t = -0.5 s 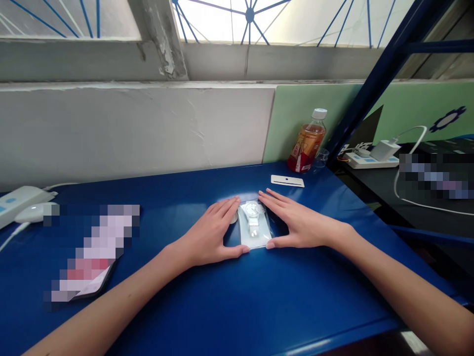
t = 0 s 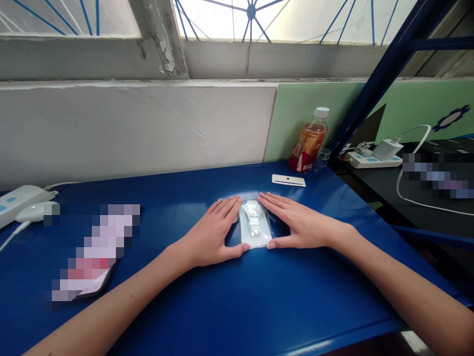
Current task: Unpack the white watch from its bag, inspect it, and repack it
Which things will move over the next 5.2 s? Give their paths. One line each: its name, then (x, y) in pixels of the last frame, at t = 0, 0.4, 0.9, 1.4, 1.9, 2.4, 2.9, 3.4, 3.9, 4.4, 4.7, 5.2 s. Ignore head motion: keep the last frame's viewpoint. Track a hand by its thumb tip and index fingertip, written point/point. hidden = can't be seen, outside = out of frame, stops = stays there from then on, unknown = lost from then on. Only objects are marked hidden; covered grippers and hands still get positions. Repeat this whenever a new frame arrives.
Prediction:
clear plastic bag with white card and round tag: (255, 224) (255, 224) (255, 224) (253, 221) (249, 216) (249, 215) (249, 216) (249, 219) (249, 218) (249, 221) stops
right hand: (270, 251)/(258, 199) (270, 251)/(257, 201) (270, 251)/(257, 199) (268, 228)/(259, 198) (268, 221)/(262, 209) (270, 226)/(257, 198) (271, 228)/(261, 195) (272, 234)/(262, 198) (272, 234)/(258, 209) (273, 217)/(259, 212) (268, 208)/(259, 203) (268, 238)/(256, 206)

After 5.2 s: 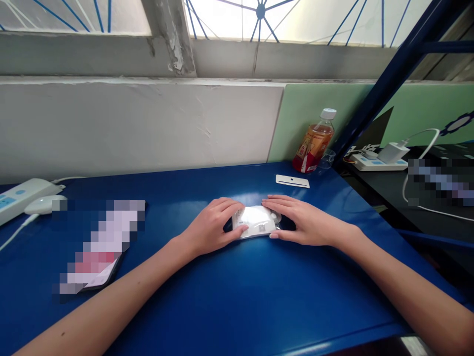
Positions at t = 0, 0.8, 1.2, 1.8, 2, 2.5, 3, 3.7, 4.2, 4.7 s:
left hand: (246, 228)/(249, 211) (250, 240)/(242, 202) (250, 241)/(241, 204) (249, 239)/(242, 203) (248, 238)/(245, 203) (259, 237)/(258, 206) (260, 238)/(260, 209) (260, 236)/(257, 209) (252, 236)/(255, 210) (256, 235)/(250, 209)
right hand: (272, 237)/(260, 206) (278, 243)/(266, 205) (280, 235)/(269, 200) (275, 234)/(265, 203) (274, 234)/(262, 204) (265, 233)/(256, 208) (265, 224)/(256, 204) (273, 220)/(254, 205) (278, 213)/(266, 213) (276, 223)/(265, 215)

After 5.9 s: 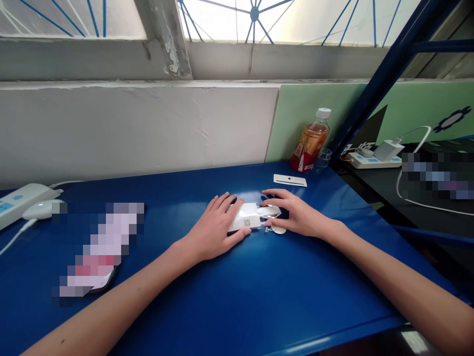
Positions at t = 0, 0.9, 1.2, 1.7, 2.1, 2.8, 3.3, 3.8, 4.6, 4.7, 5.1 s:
white wristwatch: (270, 211) (289, 198) (288, 198) (300, 189) (265, 180) (248, 193) (252, 197) (253, 195) (249, 194) (250, 194) (252, 188)
clear plastic bag with white card and round tag: (247, 218) (247, 219) (247, 219) (248, 217) (235, 212) stops
left hand: (249, 230)/(245, 201) (248, 230)/(245, 203) (249, 232)/(245, 202) (252, 235)/(247, 199) (273, 224)/(278, 222) (258, 208)/(271, 222) (261, 213)/(276, 229) (257, 211)/(276, 227) (253, 208)/(270, 221) (253, 209)/(270, 222) (261, 207)/(265, 213)
right hand: (267, 224)/(262, 209) (275, 202)/(284, 202) (277, 198)/(278, 200) (301, 168)/(290, 171) (264, 150)/(253, 151) (253, 167)/(230, 172) (244, 179)/(227, 183) (244, 176)/(229, 176) (255, 162)/(224, 178) (256, 162)/(225, 175) (254, 160)/(242, 169)

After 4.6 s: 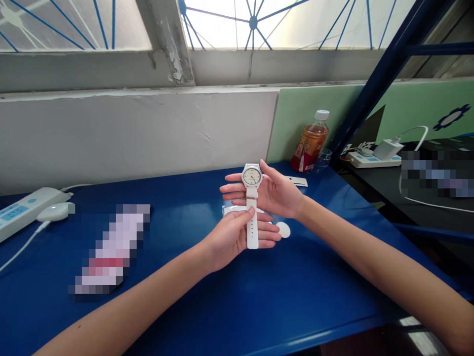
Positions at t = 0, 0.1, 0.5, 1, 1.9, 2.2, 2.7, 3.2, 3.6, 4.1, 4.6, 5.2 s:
white wristwatch: (252, 194) (252, 194) (255, 188) (256, 191) (255, 196) (255, 196) (257, 193) (258, 184) (252, 194) (255, 199) (257, 202) (253, 203)
left hand: (256, 208)/(272, 219) (256, 208)/(272, 220) (264, 206)/(267, 211) (263, 206)/(277, 219) (268, 214)/(281, 224) (266, 214)/(281, 224) (262, 210)/(279, 223) (252, 197)/(264, 195) (266, 212)/(267, 206) (266, 207)/(269, 212) (268, 211)/(274, 220) (263, 210)/(270, 221)
right hand: (257, 163)/(228, 179) (257, 163)/(228, 176) (256, 162)/(244, 170) (247, 183)/(232, 174) (251, 166)/(229, 175) (253, 164)/(229, 175) (260, 161)/(237, 169) (258, 158)/(252, 170) (244, 178)/(237, 187) (265, 151)/(235, 171) (262, 154)/(229, 177) (263, 153)/(230, 173)

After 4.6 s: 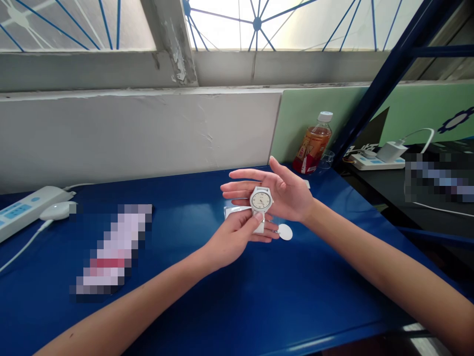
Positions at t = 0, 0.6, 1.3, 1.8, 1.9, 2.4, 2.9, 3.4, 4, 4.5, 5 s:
white wristwatch: (260, 204) (255, 204) (253, 203) (253, 204) (252, 202) (259, 215) (273, 203) (273, 207) (270, 210) (267, 213) (265, 213)
clear plastic bag with white card and round tag: (242, 213) (242, 213) (242, 213) (242, 213) (242, 213) (260, 222) (254, 218) stops
left hand: (271, 213)/(277, 222) (266, 212)/(272, 223) (264, 211)/(270, 219) (255, 214)/(259, 222) (250, 213)/(255, 216) (253, 224)/(263, 215) (257, 232)/(257, 207) (254, 227)/(256, 208) stops
right hand: (266, 156)/(232, 178) (267, 155)/(233, 174) (259, 164)/(237, 174) (270, 189)/(260, 195) (271, 202)/(258, 193) (269, 218)/(262, 214) (284, 195)/(279, 197) (284, 199)/(279, 201) (276, 209)/(274, 207) (272, 213)/(265, 212) (271, 215)/(264, 213)

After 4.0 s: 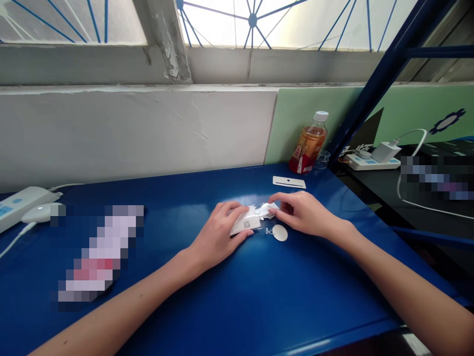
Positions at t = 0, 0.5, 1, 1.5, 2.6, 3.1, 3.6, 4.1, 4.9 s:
clear plastic bag with white card and round tag: (248, 221) (249, 221) (249, 220) (249, 221) (248, 220) (248, 221) (248, 222) (252, 219) (258, 214)
left hand: (249, 230)/(250, 210) (252, 232)/(252, 212) (251, 231)/(251, 212) (251, 230)/(251, 212) (253, 233)/(250, 207) (253, 233)/(250, 208) (255, 234)/(250, 209) (252, 230)/(253, 208) (243, 226)/(253, 222)
right hand: (271, 210)/(269, 208) (268, 214)/(261, 213) (266, 216)/(259, 214) (272, 214)/(261, 214) (264, 219)/(255, 206) (264, 227)/(253, 217) (259, 234)/(251, 223) (271, 210)/(256, 207) (274, 203)/(272, 205)

